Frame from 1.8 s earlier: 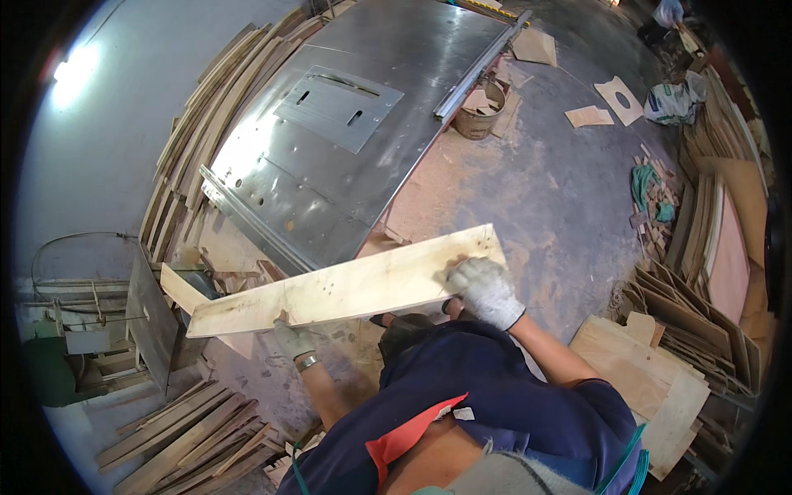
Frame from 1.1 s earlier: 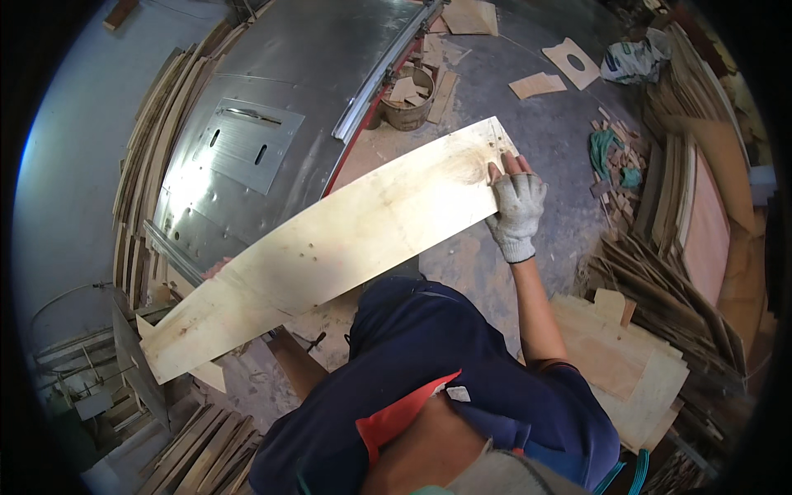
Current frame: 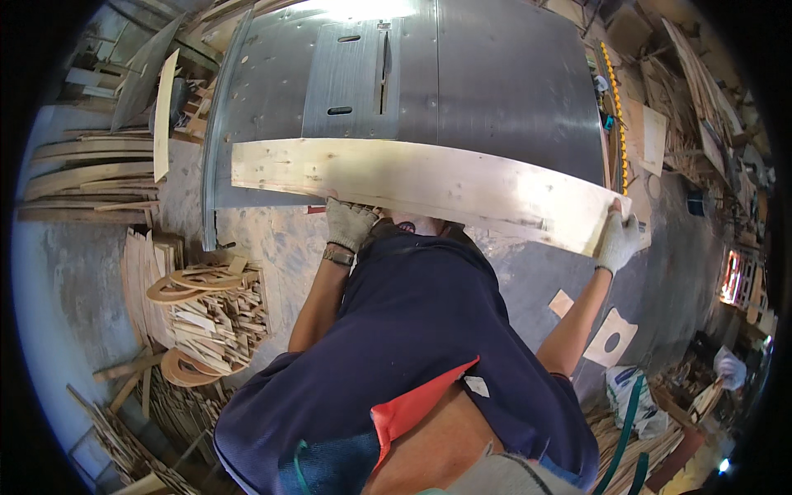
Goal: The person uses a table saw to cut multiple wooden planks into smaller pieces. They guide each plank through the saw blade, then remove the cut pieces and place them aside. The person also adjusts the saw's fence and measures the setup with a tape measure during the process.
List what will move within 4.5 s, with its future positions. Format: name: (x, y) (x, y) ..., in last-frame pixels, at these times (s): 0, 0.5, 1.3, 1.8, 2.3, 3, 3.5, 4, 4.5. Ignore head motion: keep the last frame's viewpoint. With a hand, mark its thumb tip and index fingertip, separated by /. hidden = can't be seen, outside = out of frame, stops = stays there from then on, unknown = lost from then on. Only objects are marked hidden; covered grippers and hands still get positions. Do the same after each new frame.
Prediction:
long pale knotty wooden plank: (433, 181) (416, 159) (406, 163) (417, 165) (425, 168) (427, 166) (428, 168) (430, 166) (444, 166)
left hand: (330, 186)/(357, 182) (316, 206)/(315, 204) (255, 167)/(239, 175) (259, 167)/(235, 177) (269, 169)/(243, 180) (270, 168)/(250, 179) (273, 169)/(254, 176) (275, 173)/(253, 177) (278, 183)/(253, 186)
right hand: (614, 201)/(619, 216) (572, 166)/(587, 165) (442, 161)/(459, 139) (460, 161)/(475, 142) (476, 162)/(491, 145) (477, 162)/(492, 145) (481, 160)/(496, 144) (479, 164)/(496, 147) (565, 172)/(583, 178)

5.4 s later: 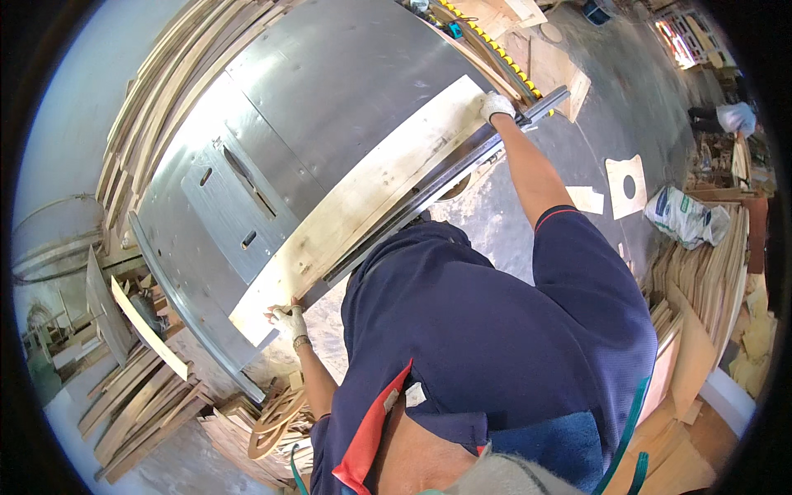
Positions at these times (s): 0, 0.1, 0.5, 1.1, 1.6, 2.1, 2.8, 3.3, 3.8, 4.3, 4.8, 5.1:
long pale knotty wooden plank: (356, 200) (356, 202) (351, 213) (350, 214) (354, 209) (353, 208) (348, 223) (334, 212) (311, 189) (324, 161) (297, 170) (290, 166)
sliding saw table with metal fence: (452, 177) (452, 177) (452, 177) (452, 177) (452, 177) (452, 177) (422, 205) (415, 194) (388, 166) (385, 140) (365, 148) (360, 142)
left hand: (294, 298)/(268, 306) (294, 298)/(268, 305) (296, 295)/(270, 301) (254, 317)/(241, 331) (255, 315)/(245, 326) (257, 312)/(249, 323) (408, 234)/(368, 204) (390, 224)/(357, 196) (368, 201)/(334, 174) (355, 191)/(320, 164) (352, 181)/(318, 154) (347, 174)/(315, 150)
right hand: (485, 104)/(488, 99) (485, 105)/(486, 102) (482, 102)/(497, 103) (364, 190)/(363, 166) (369, 183)/(369, 160) (374, 183)/(374, 158) (389, 178)/(386, 149) (370, 172)/(370, 142) (346, 151)/(349, 122) (334, 146)/(338, 118) (333, 133)/(335, 105) (330, 127)/(332, 99)

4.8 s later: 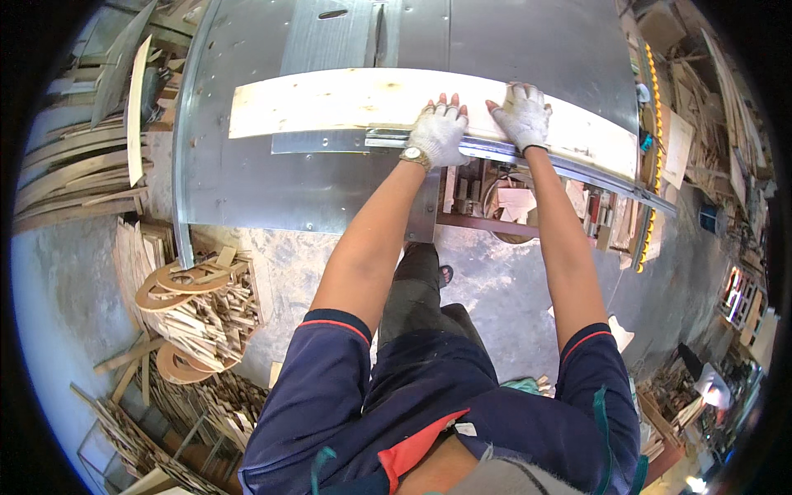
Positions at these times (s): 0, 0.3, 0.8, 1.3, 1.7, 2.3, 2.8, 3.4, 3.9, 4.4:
long pale knotty wooden plank: (427, 97) (424, 88) (424, 79) (425, 71) (426, 67) (433, 55) (482, 62) (491, 63) (495, 146) (492, 205)
sliding saw table with metal fence: (526, 157) (525, 147) (525, 136) (524, 124) (525, 119) (526, 101) (524, 93) (529, 90) (526, 181) (554, 260)
left hand: (465, 158)/(461, 106) (466, 148)/(462, 99) (467, 136)/(463, 88) (466, 128)/(464, 81) (468, 120)/(463, 75) (473, 103)/(464, 59) unknown
right hand: (490, 103)/(515, 84) (492, 95)/(516, 77) (492, 85)/(516, 67) (492, 78)/(516, 60) (492, 71)/(515, 54) (491, 57)/(514, 41) (491, 47)/(514, 32) (491, 47)/(514, 33) (486, 129)/(509, 107) (471, 189)/(493, 180)

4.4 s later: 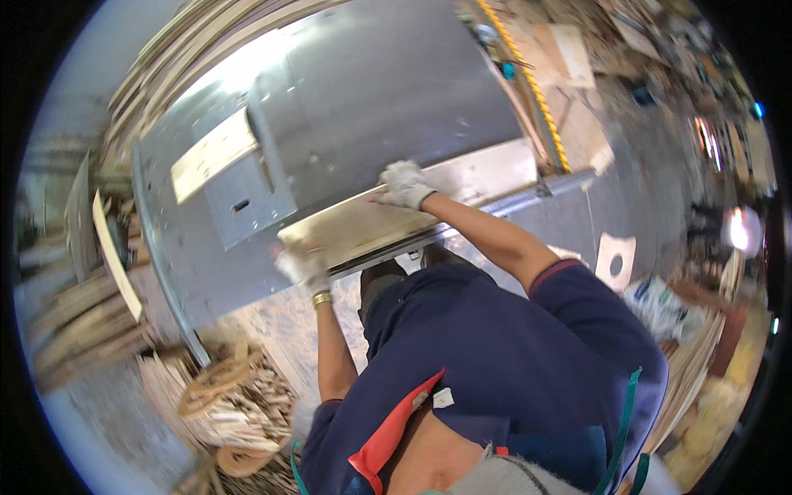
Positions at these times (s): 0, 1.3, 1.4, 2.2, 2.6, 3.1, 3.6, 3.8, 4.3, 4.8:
long pale knotty wooden plank: (408, 204) (417, 170) (428, 178) (428, 178) (428, 178) (428, 178) (428, 178) (428, 178) (428, 178) (431, 172)
teal and black tape measure: (507, 71) (506, 63) (505, 64) (512, 116) (446, 275) (446, 326) (442, 343) (443, 347) (465, 416) (465, 320)
left hand: (319, 238)/(290, 237) (415, 331)/(410, 333) (410, 335)/(405, 336) (370, 299)/(361, 296) (434, 247)/(456, 261) (447, 329)/(453, 304) (448, 354)/(449, 323) (444, 346)/(440, 325) (362, 155)/(374, 159) (423, 217)/(411, 212)
right hand: (373, 202)/(391, 186) (499, 73)/(496, 68) (499, 72)/(497, 67) (507, 115)/(519, 109) (427, 277)/(452, 257) (426, 323)/(464, 295) (431, 345)/(454, 315) (433, 349)/(453, 323) (472, 406)/(474, 396) (458, 314)/(468, 311)

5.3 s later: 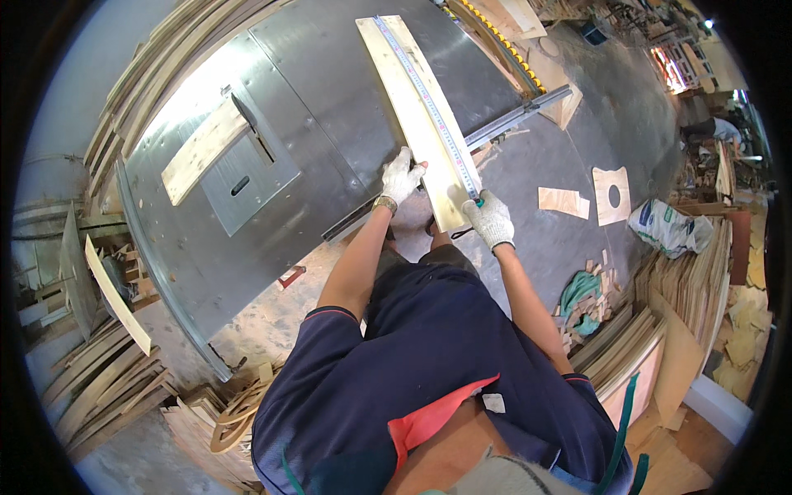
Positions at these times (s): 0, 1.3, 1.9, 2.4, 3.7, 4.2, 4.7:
long pale knotty wooden plank: (418, 118) (415, 127) (416, 119) (410, 119) (379, 131) (501, 143) (554, 224)
teal and black tape measure: (478, 202) (478, 254) (478, 254) (477, 239) hidden hidden hidden
left hand: (425, 163)/(410, 159) (416, 163)/(405, 161) (418, 167)/(408, 161) (418, 167)/(404, 165) (383, 158)/(380, 155) (390, 160)/(386, 157) (409, 240)/(407, 233)
right hand: (466, 201)/(477, 200) (468, 258)/(481, 249) (468, 259)/(482, 247) (470, 243)/(471, 232) (448, 187)/(451, 195) (535, 242)/(527, 243) (532, 256)/(540, 263)

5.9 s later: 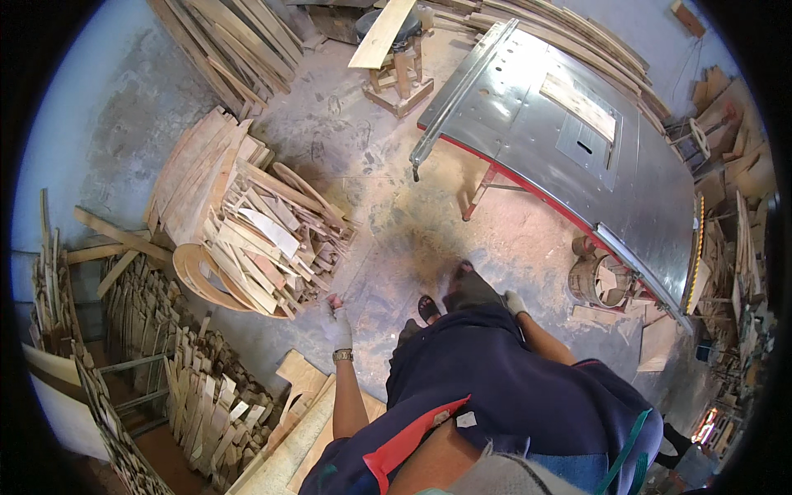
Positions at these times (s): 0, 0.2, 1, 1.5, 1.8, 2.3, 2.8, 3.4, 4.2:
smooth tan wooden plank: (382, 31) (382, 31) (382, 31) (385, 35) (386, 39) (382, 50) (441, 47) (602, 196) (634, 214)
left hand: (338, 299)/(334, 295) (335, 283)/(329, 279) (392, 115)/(385, 108) (374, 56)/(359, 61) (378, 58)/(372, 69) (372, 70)/(373, 76) (395, 84)/(392, 92) (536, 160)/(517, 150) (589, 177)/(577, 163)
right hand: (497, 297)/(502, 300) (479, 273)/(483, 275) (455, 253)/(455, 261) (367, 264)/(373, 275) (353, 271)/(357, 282) (351, 281)/(354, 290) (404, 304)/(405, 308) (418, 327)/(416, 331) (639, 284)/(653, 290)

